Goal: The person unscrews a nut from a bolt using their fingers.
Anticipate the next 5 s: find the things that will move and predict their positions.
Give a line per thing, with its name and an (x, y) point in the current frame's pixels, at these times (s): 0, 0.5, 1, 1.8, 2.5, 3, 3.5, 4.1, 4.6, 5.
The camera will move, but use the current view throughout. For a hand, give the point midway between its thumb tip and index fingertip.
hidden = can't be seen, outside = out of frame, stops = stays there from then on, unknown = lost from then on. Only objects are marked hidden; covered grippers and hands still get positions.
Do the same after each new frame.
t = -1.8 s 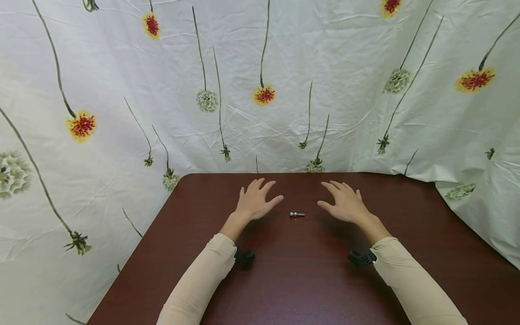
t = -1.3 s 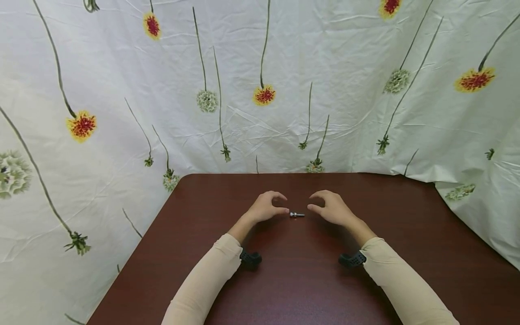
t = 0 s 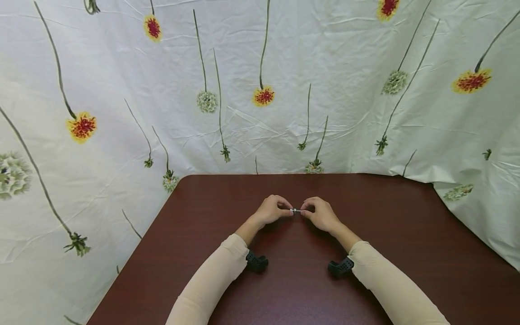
silver metal bolt: (297, 210) (296, 197) (296, 192) stops
small silver nut: (295, 210) (295, 197) (295, 192) stops
left hand: (283, 211) (283, 198) (283, 192) stops
right hand: (290, 211) (290, 198) (286, 191) stops

